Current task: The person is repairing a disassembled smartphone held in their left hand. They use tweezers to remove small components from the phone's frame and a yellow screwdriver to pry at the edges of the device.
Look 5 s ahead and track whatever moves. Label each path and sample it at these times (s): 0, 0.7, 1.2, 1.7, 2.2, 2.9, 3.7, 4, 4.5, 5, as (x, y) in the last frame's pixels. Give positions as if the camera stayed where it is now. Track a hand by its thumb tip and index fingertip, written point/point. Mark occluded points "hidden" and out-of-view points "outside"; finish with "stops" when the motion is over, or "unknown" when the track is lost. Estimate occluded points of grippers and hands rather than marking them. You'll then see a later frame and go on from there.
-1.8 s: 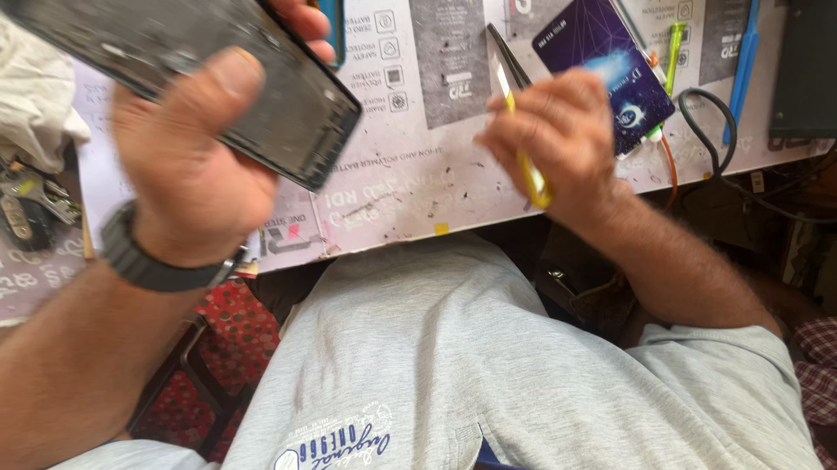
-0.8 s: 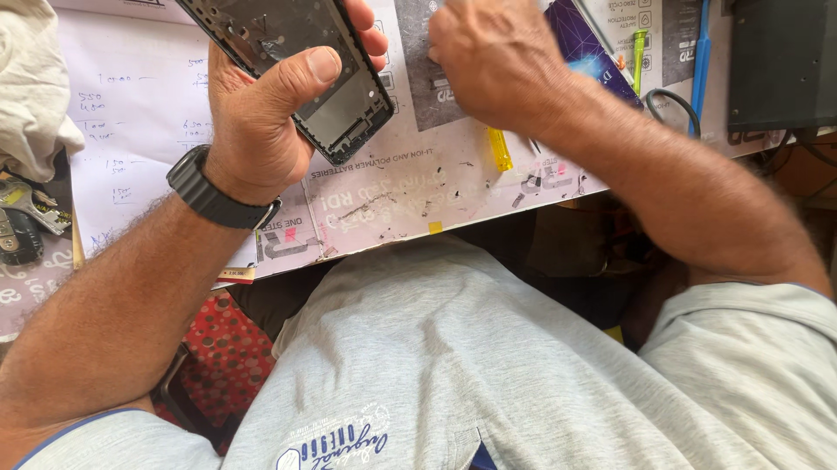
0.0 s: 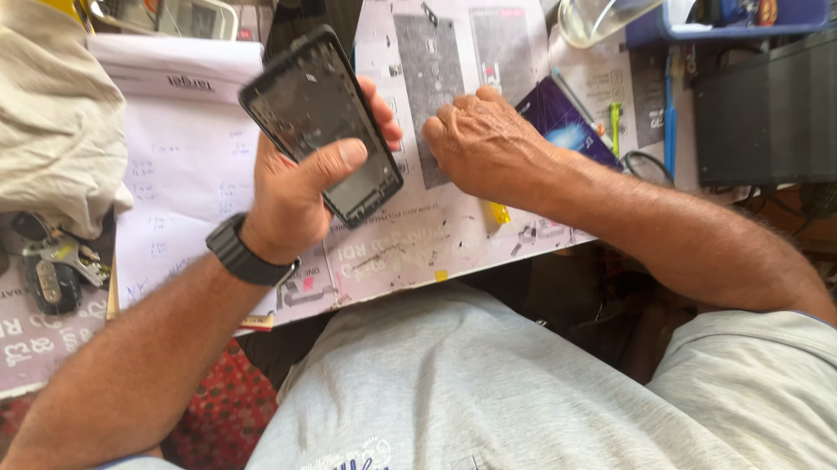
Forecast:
black disassembled phone frame: (320, 124) (336, 143) (344, 150) (342, 136) (342, 134) (338, 130) (345, 113) (349, 112) (344, 118) (338, 117)
purple-blue printed card: (566, 131) (566, 131) (566, 131) (566, 131) (566, 131) (566, 131) (563, 127) (587, 133) (590, 161) (590, 161)
left hand: (360, 152)/(363, 98) (372, 164)/(376, 106) (377, 170)/(384, 115) (377, 164)/(382, 105) (377, 159)/(379, 108) (379, 154)/(379, 105) (379, 147)/(381, 100) (380, 147)/(381, 99) (377, 151)/(379, 104) (376, 144)/(379, 95)
right hand: (441, 142)/(447, 135) (418, 5)/(418, 21) outside (444, 32)/(451, 37) (457, 74)/(467, 75) (524, 164)/(526, 151) (546, 164)/(574, 108) (571, 166)/(595, 121) (536, 90)/(534, 90) (524, 94)/(527, 91)

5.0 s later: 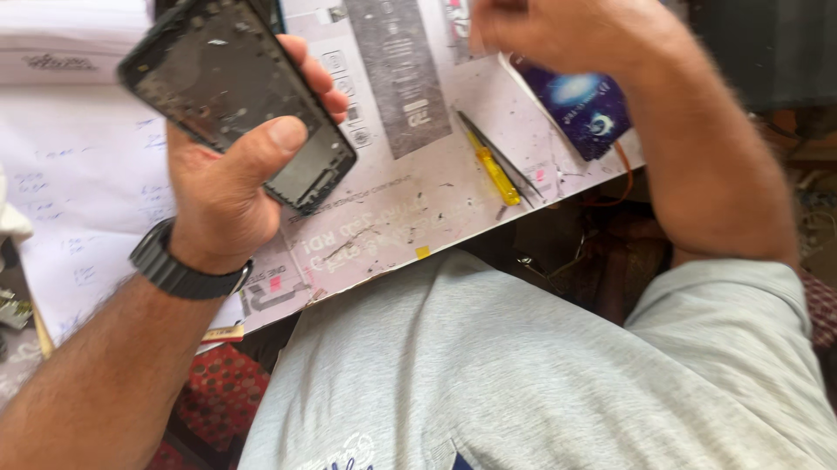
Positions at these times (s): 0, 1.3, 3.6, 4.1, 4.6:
black disassembled phone frame: (238, 99) (263, 121) hidden hidden (295, 159)
left hand: (294, 129)/(291, 61) (311, 151)/(310, 73) unknown
right hand: (488, 28)/(492, 24) outside (437, 172)/(444, 164) (413, 185)/(424, 177) unknown

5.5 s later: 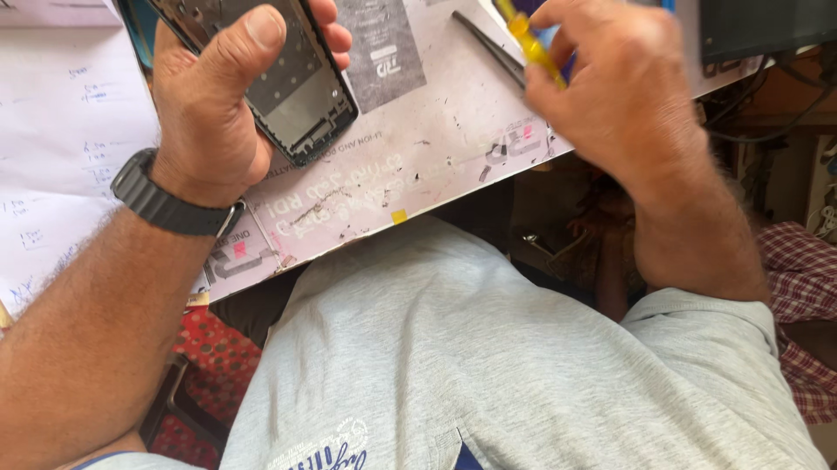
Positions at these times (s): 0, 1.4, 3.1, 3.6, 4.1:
black disassembled phone frame: (255, 55) (304, 72) (305, 85) stops
yellow screwdriver: (530, 42) (514, 28) stops
dark metal tweezers: (501, 55) (478, 141) (399, 146) (404, 147) (413, 148)
left hand: (267, 34)/(298, 21) (281, 40)/(295, 40) (290, 53)/(294, 46) (287, 50)/(285, 38) (282, 51)/(281, 39)
right hand: (529, 64)/(541, 29) (443, 128)/(453, 126) (370, 150)/(394, 147) (376, 141)/(396, 144) (378, 143)/(401, 145)

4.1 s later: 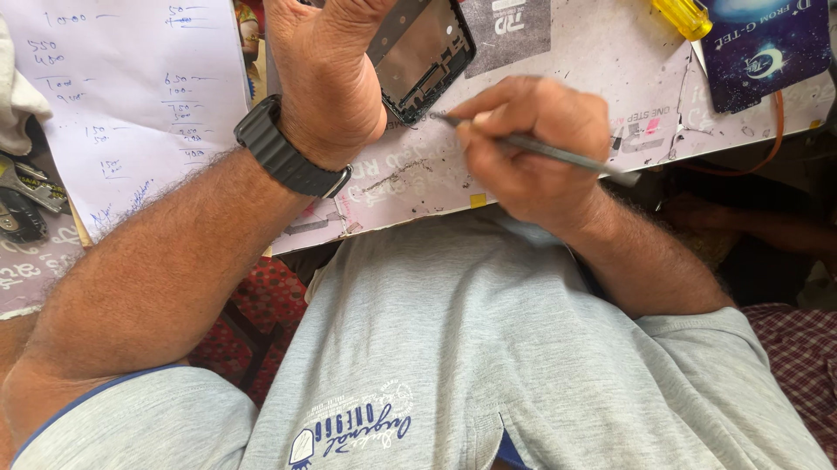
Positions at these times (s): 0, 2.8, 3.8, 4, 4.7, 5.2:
dark metal tweezers: (536, 146) (519, 155) (527, 153) (535, 146) (612, 129) (458, 145)
left hand: outside outside outside outside (385, 1)/outside outside/(421, 10)
right hand: (465, 118)/(493, 126) (454, 121)/(484, 134) (470, 114)/(492, 130) (470, 108)/(496, 124) (508, 109)/(515, 109) (432, 126)/(427, 113)

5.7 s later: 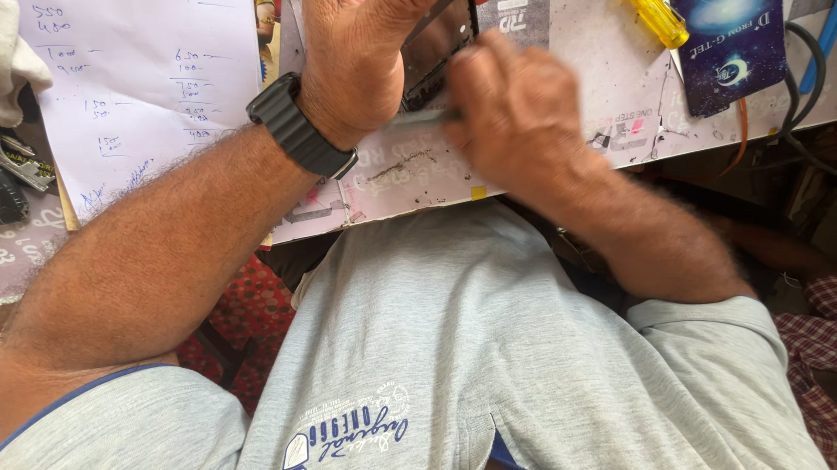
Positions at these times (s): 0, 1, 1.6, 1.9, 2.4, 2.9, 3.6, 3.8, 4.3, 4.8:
black disassembled phone frame: (432, 31) (415, 27) (425, 15) (430, 7) outside outside outside outside outside outside
dark metal tweezers: (442, 116) (550, 111) (515, 147) (516, 143) (535, 124) (542, 123) (553, 114) (548, 113) (548, 115) (542, 121)
left hand: outside/(434, 18) outside outside outside outside outside outside outside outside outside
right hand: (456, 118)/(470, 79) (502, 108)/(506, 88) (475, 122)/(479, 114) (474, 123)/(481, 115) (494, 99)/(506, 99) (500, 101)/(513, 99) (515, 93)/(518, 91) (515, 93)/(516, 91) (514, 93)/(518, 91) (511, 99)/(512, 97)

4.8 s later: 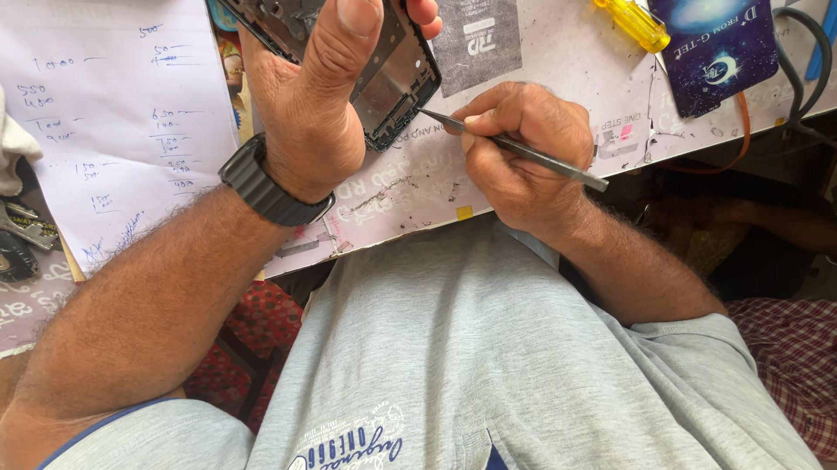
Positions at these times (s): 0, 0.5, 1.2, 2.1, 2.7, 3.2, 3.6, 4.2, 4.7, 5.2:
black disassembled phone frame: (364, 47) (371, 46) (378, 49) (373, 56) (375, 56) (369, 53) (357, 43) (356, 44) (372, 56) (378, 63)
dark metal tweezers: (515, 146) (522, 136) (520, 147) (516, 146) (519, 139) (494, 171) (511, 141) (521, 90) (505, 98) (539, 95)
left hand: (360, 13)/(404, 27) outside/(415, 23) outside/(416, 25) (376, 10)/(414, 31) (383, 12)/(416, 30) (379, 13)/(415, 30) (375, 23)/(411, 29) (374, 19)/(411, 35) (376, 15)/(417, 19) (366, 14)/(410, 29)
right hand: (482, 124)/(481, 125) (484, 117)/(487, 122) (483, 128)/(484, 130) (474, 128)/(481, 127) (473, 122)/(486, 117) (456, 137)/(466, 144) (463, 125)/(471, 121) (468, 99)/(469, 100) (456, 112)/(461, 110) (503, 111)/(514, 115)

